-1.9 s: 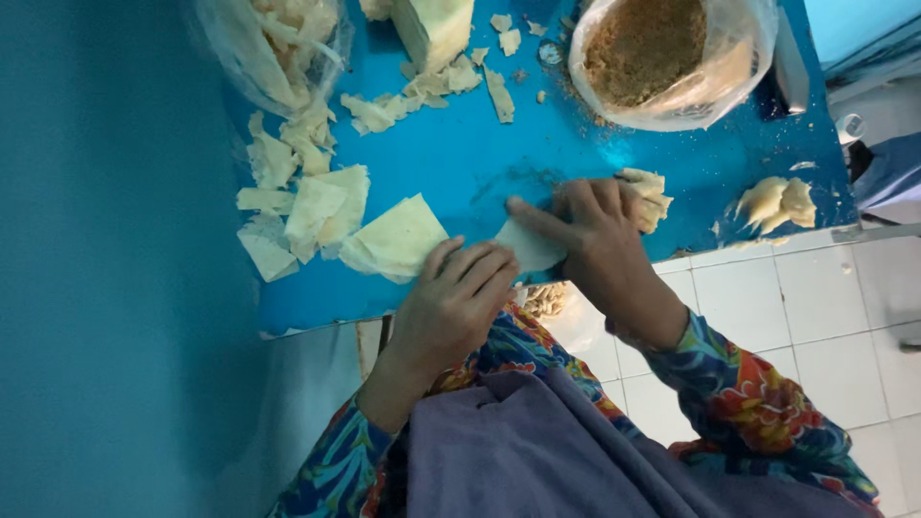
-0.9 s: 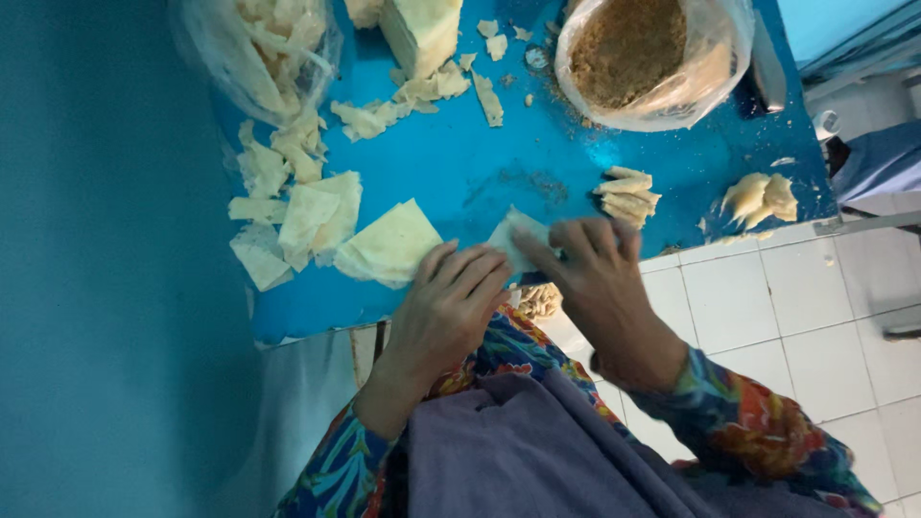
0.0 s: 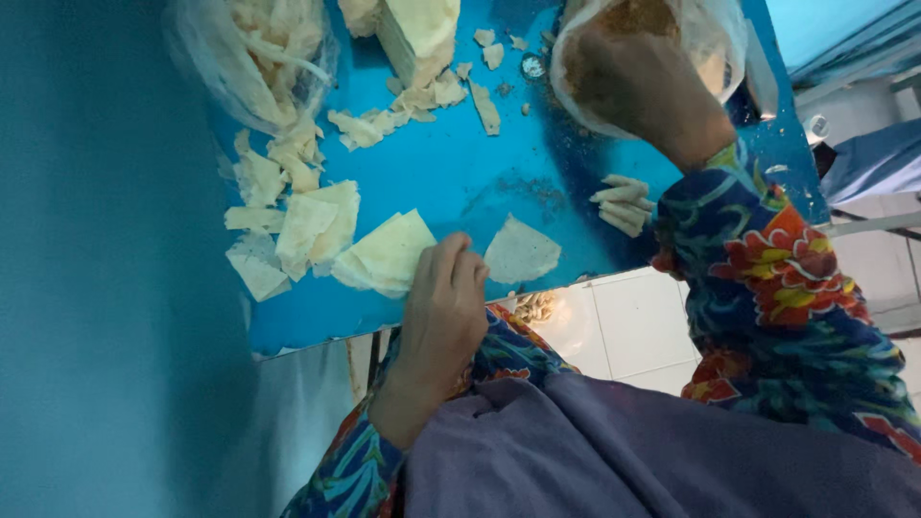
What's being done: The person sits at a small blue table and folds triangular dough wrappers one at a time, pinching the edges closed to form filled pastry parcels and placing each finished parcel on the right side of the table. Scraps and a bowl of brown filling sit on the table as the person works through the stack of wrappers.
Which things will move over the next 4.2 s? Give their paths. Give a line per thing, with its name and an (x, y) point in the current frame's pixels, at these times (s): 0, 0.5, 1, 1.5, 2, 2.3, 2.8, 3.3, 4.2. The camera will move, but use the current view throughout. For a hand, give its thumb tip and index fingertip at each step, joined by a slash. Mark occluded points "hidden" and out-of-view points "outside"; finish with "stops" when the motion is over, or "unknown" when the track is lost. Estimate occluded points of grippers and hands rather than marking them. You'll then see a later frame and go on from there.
left hand: (485, 266)/(474, 261) (490, 272)/(484, 238) (488, 271)/(490, 257) (487, 269)/(488, 260) (492, 272)/(493, 261) (497, 276)/(494, 256) (505, 291)/(515, 259) (504, 294)/(518, 261) (502, 277)/(505, 260)
right hand: (598, 78)/(592, 47) (598, 65)/(595, 41) (566, 175)/(564, 156) (545, 265)/(526, 252) (554, 253)/(550, 230) (567, 251)/(551, 223) (577, 253)/(546, 215) (566, 260)/(540, 215) (543, 259)/(525, 217)

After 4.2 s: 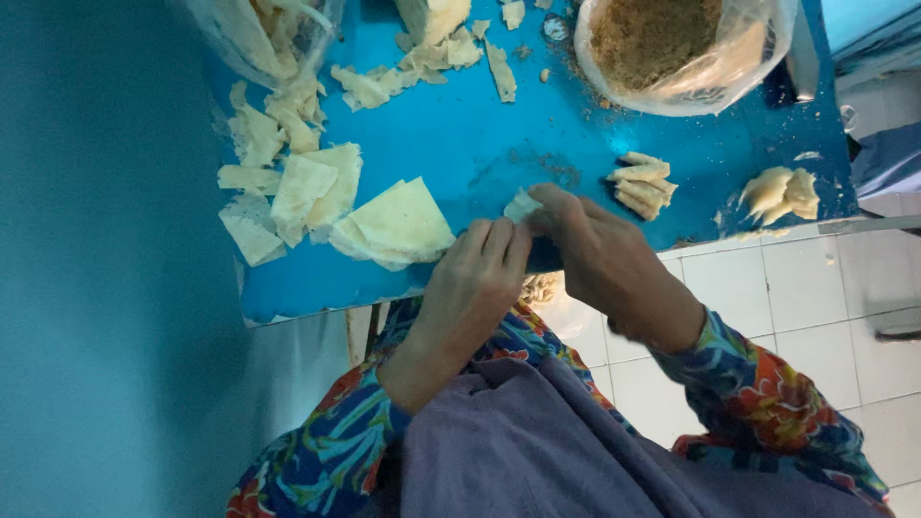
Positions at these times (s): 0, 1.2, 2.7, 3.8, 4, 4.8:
stack of triangular dough wrappers: (393, 223) (393, 223) (412, 217) (458, 250) (445, 225) (423, 229)
left hand: (507, 255)/(512, 238) (501, 257)/(501, 238) (409, 223)/(384, 191) (387, 221)/(423, 181) (391, 216)/(434, 186) (414, 229)/(372, 191)
right hand: (551, 239)/(536, 192) (552, 241)/(541, 202) (424, 236)/(406, 131) (481, 250)/(469, 124) (470, 224)/(487, 107) (546, 185)/(544, 128)

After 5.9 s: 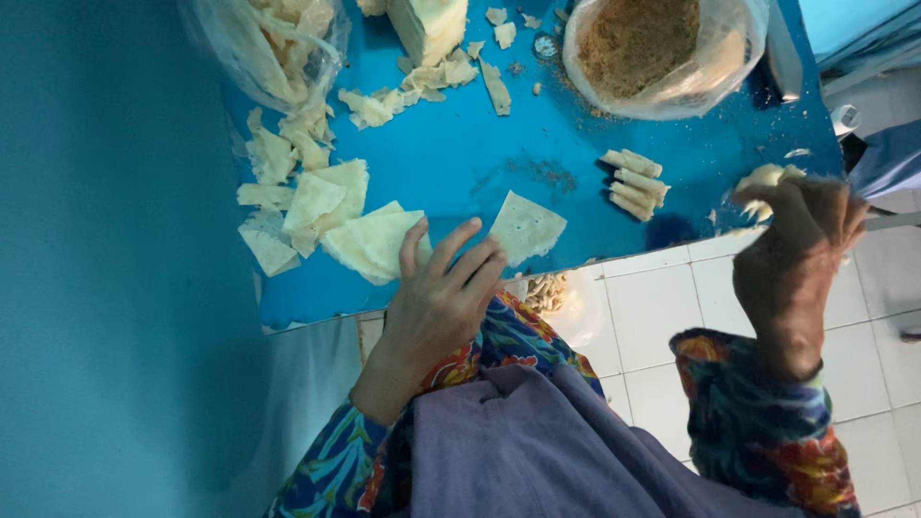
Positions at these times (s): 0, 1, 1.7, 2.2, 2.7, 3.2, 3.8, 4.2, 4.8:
thin triangular dough wrapper: (524, 230) (523, 229) (524, 230) (527, 230) (524, 231) (510, 244) (518, 233) (522, 234) (517, 225)
left hand: (498, 282)/(500, 258) (500, 283)/(499, 261) (497, 279)/(496, 260) (501, 250)/(488, 244) (485, 253)/(496, 232) (485, 255)/(490, 243) (488, 252)/(491, 242) (500, 261)/(493, 233) (506, 265)/(513, 242)
right hand: (787, 251)/(749, 226) (563, 219)/(529, 184) (615, 192)/(598, 166) (620, 49)/(617, 9) (608, 58)/outside (506, 246)/(513, 227) (552, 249)/(523, 208) (566, 229)/(550, 192) (556, 246)/(530, 207)

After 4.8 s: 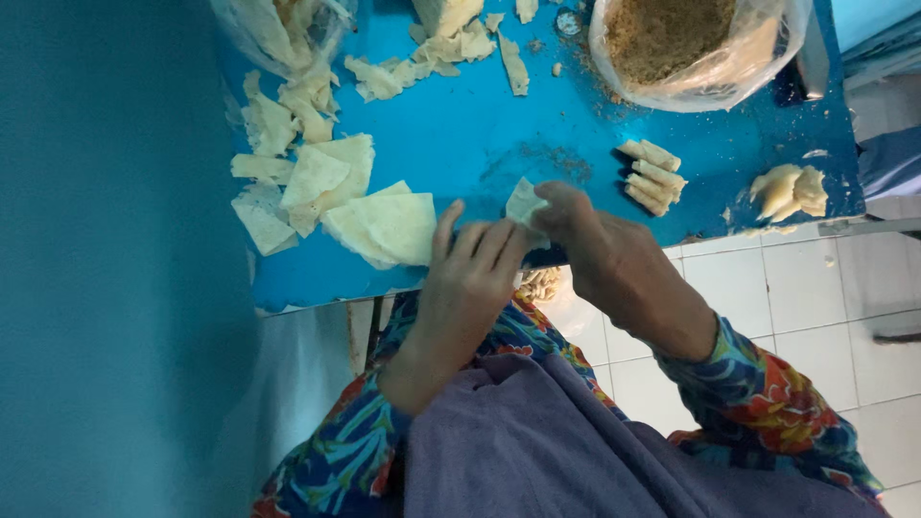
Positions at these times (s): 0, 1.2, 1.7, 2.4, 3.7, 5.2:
thin triangular dough wrapper: (527, 211) (526, 207) (524, 210) (522, 201) (516, 195) (520, 227)
left hand: (511, 252)/(521, 229) (517, 207)/(512, 204) (506, 227)/(507, 216) (507, 233)/(483, 174) (507, 229)/(484, 173) (509, 231)/(508, 218)
right hand: (565, 235)/(542, 193) (537, 209)/(533, 147) (537, 226)/(536, 169) (607, 232)/(560, 159) (578, 230)/(534, 168) (538, 228)/(543, 153)

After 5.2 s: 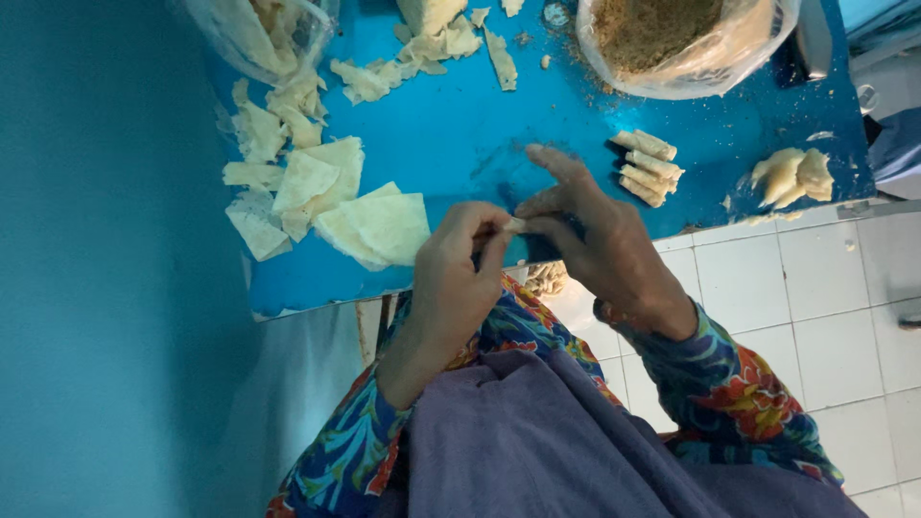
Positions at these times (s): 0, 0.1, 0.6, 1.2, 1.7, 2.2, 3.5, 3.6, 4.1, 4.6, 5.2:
thin triangular dough wrapper: (515, 224) (517, 226) (530, 223) (527, 215) (526, 213) (531, 222) (529, 218) (531, 217) (531, 213) (530, 215) (524, 208)
left hand: (505, 229)/(504, 217) (507, 232)/(503, 222) (507, 237)/(515, 224) (504, 235)/(515, 224) (519, 243)/(524, 225) (532, 255)/(526, 236) (510, 243)/(511, 236) (509, 246)/(512, 239) (512, 239)/(520, 224) (524, 227)/(518, 228) (502, 238)/(521, 209)
right hand: (534, 225)/(535, 150) (534, 221)/(531, 149) (542, 204)/(536, 150) (529, 190)/(528, 126) (545, 234)/(549, 183) (550, 248)/(560, 200) (549, 241)/(549, 211) (549, 239)/(553, 197) (545, 246)/(559, 196) (551, 223)/(559, 158) (540, 222)/(550, 141)

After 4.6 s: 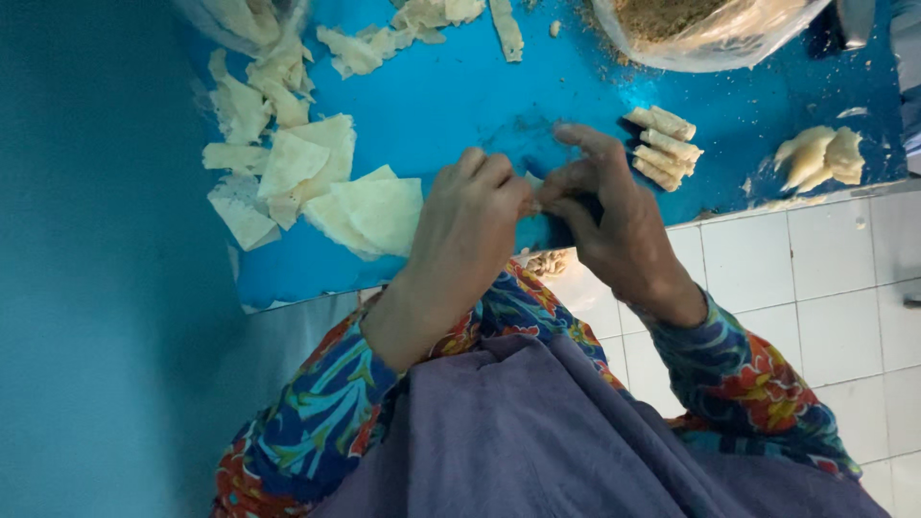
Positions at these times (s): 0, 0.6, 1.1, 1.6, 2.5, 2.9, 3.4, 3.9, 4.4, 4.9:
thin triangular dough wrapper: (532, 194) (527, 187) (529, 186) (524, 182) (525, 179) (524, 181) (526, 179) (529, 176) (526, 166) (543, 172)
left hand: (527, 207)/(520, 208) (503, 219)/(523, 188) (528, 201)/(522, 195) (509, 205)/(517, 184) (514, 199)/(514, 192) (506, 205)/(517, 187) (510, 193)/(512, 182) (509, 198)/(508, 177) (523, 182)/(523, 125) (514, 192)/(513, 132)
right hand: (555, 202)/(564, 134) (543, 202)/(555, 115) (544, 207)/(561, 155) (542, 197)/(565, 110) (543, 192)/(560, 135) (541, 193)/(557, 128) (547, 190)/(559, 128) (567, 210)/(547, 161) (558, 195)/(540, 132) (557, 184)/(589, 82)

